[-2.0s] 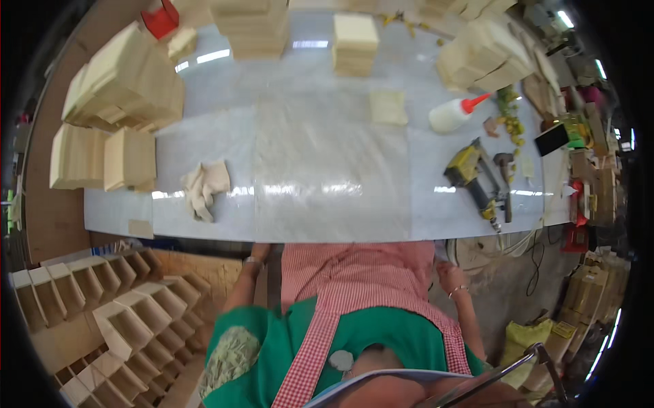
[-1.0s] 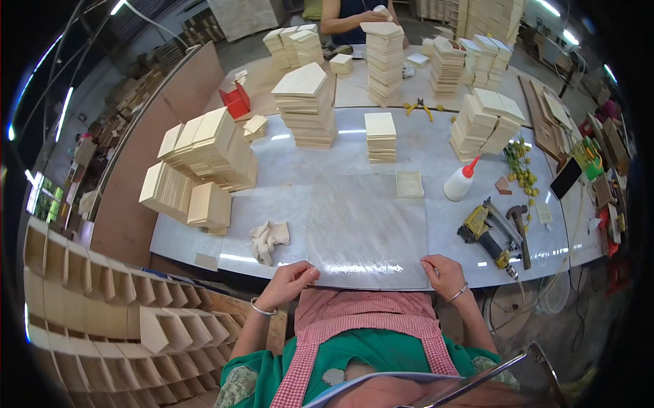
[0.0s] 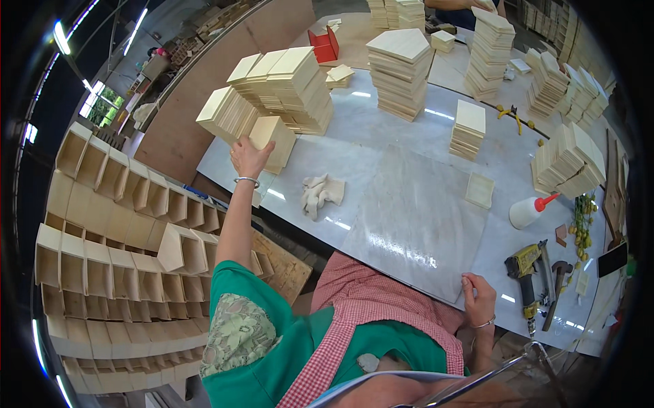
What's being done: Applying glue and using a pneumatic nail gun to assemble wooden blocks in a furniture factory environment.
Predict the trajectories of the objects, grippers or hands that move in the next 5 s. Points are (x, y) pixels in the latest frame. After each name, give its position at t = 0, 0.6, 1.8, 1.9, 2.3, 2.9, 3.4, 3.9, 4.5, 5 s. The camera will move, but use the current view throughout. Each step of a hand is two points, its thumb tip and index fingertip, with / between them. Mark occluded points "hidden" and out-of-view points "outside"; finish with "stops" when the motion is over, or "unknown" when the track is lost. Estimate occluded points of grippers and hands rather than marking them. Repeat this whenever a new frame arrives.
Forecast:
bunch of rectangular wooden boards: (266, 134) (263, 134) (262, 136) (262, 135) (258, 132) (262, 136) (250, 133) (418, 215) (421, 228) (431, 238)
left hand: (272, 145)/(246, 138) (270, 146)/(241, 138) (270, 155)/(244, 143) (265, 152)/(243, 143) (253, 148)/(249, 151) (265, 156)/(245, 144) (251, 150)/(241, 145) (392, 244)/(390, 206) (421, 242)/(418, 199) (297, 156)/(276, 144)
right hand: (466, 281)/(465, 278) (481, 287)/(481, 284) (467, 274)/(467, 269) (466, 270)/(466, 265) (445, 256)/(444, 253) (439, 262)/(439, 259) (437, 257)/(436, 253) (419, 218)/(429, 204) (421, 245)/(429, 217) (427, 250)/(432, 232)

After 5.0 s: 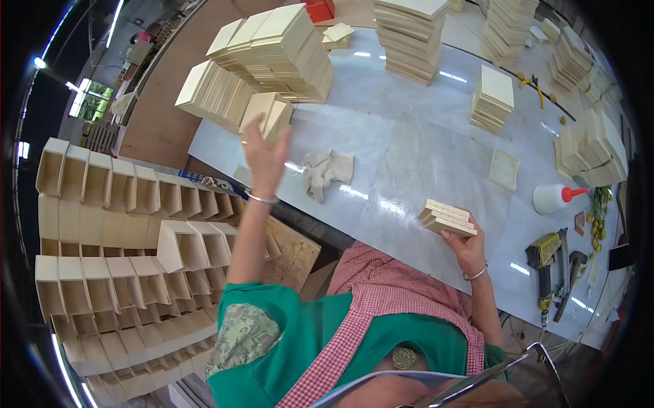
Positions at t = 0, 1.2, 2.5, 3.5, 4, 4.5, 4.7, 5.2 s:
bunch of rectangular wooden boards: (448, 218) (465, 230) (448, 210) (437, 206) (443, 202) (446, 206) stops
white glue bottle with red nozzle: (551, 198) (551, 198) (551, 198) (545, 192) (553, 207) (542, 238) (566, 241) (598, 237)
rectangular wooden board: (257, 112) (240, 107) hidden hidden hidden hidden hidden hidden
left hand: (291, 130)/(266, 118) (254, 119)/(236, 108) (439, 229)/(445, 184) (431, 222)/(434, 193) (439, 222)/(441, 191) (442, 222)/(442, 196) stops
right hand: (444, 232)/(449, 211) (459, 246)/(465, 226) (443, 232)/(469, 198) (531, 202)/(553, 191) (553, 207)/(556, 196) (537, 256)/(557, 216) (554, 257)/(573, 231) (603, 259)/(604, 242)

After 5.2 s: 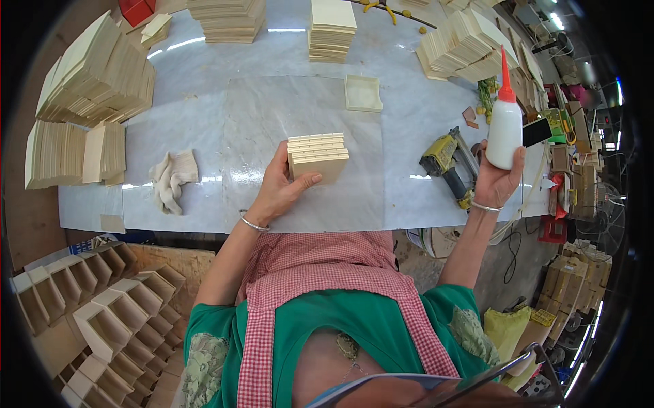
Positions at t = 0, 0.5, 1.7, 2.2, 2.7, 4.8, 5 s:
white glue bottle with red nozzle: (505, 131) (463, 134) (408, 128) (419, 123) (412, 120) (440, 120) (425, 120)
right hand: (522, 150)/(514, 133) (496, 138)/(479, 126) (435, 119)/(414, 112) (443, 120)/(431, 101) (440, 104)/(422, 99) (457, 106)/(449, 95) (447, 104)/(435, 91)

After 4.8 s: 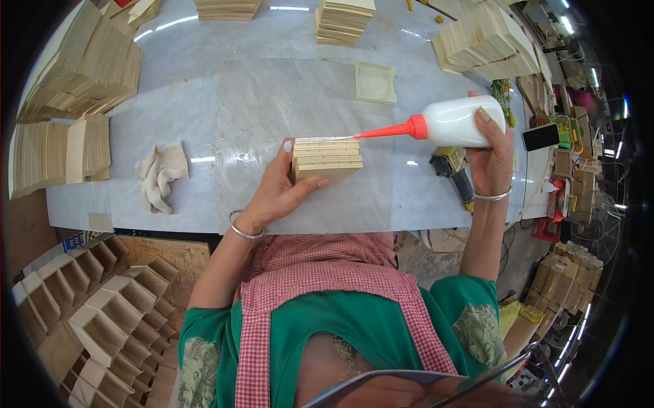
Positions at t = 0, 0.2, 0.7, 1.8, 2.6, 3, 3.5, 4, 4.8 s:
white glue bottle with red nozzle: (460, 121) (445, 120) (415, 106) (422, 114) (468, 135) (421, 117) (468, 137) (423, 122) (459, 139)
right hand: (482, 111)/(471, 95) (473, 108)/(457, 89) (439, 88)/(429, 74) (447, 100)/(436, 83) (493, 124)/(482, 106) (444, 104)/(436, 81) (490, 129)/(481, 106) (446, 111)/(438, 87) (485, 128)/(474, 106)

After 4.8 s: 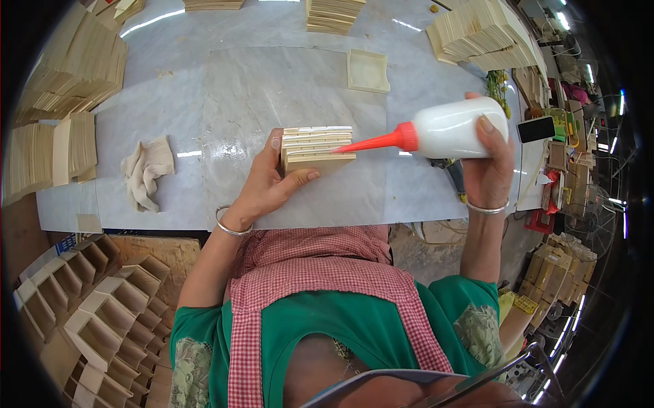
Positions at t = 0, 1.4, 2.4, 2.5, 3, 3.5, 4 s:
bunch of rectangular wooden boards: (318, 148) (320, 150) (309, 149) (313, 149) (244, 92) (238, 83) (238, 83)
white glue bottle with red nozzle: (457, 130) (438, 110) (445, 86) (439, 87) (427, 94) (437, 103) (437, 103)
left hand: (318, 173)/(302, 142) (319, 173)/(303, 143) (308, 174)/(298, 143) (309, 172)/(299, 140) (243, 85)/(222, 73) (198, 130)/(192, 133) (244, 268)/(238, 247)
right hand: (485, 118)/(471, 96) (471, 99)/(454, 75) (477, 75)/(452, 76) (465, 75)/(444, 80) (458, 99)/(458, 92) (389, 248)/(392, 245) (360, 232)/(365, 224)

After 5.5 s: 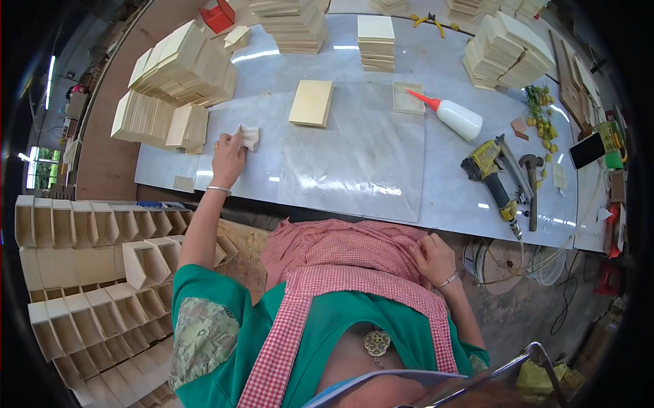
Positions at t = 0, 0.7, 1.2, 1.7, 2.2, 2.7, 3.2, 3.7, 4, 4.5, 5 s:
crumpled off-white rag: (243, 140) (259, 145) (254, 155) stops
rectangular wooden board: hidden hidden hidden hidden (315, 101) (303, 102) (286, 133) (292, 125) (285, 122) (356, 136) (358, 138)
square pale wooden board: (375, 28) (375, 28) (375, 28) (376, 30) (376, 31) (408, 81) (369, 119) (345, 115) (360, 128) (405, 103) (354, 101)
left hand: (243, 150)/(242, 136) (263, 156)/(259, 142) (261, 122)/(253, 107) (359, 50)/(355, 39) (326, 98)/(302, 82) (308, 108)/(286, 84) (281, 120)/(285, 118) (294, 114)/(295, 106) (286, 118)/(287, 112) (354, 141)/(355, 135) (356, 139)/(358, 128)
right hand: (413, 249)/(422, 247) (429, 248)/(429, 244) (454, 208)/(455, 203) (382, 46)/(395, 38) (369, 42)/(394, 32) (423, 83)/(418, 84) (384, 120)/(383, 129) (362, 117)/(362, 120) (378, 132)/(379, 134) (424, 109)/(418, 113) (371, 97)/(371, 108)

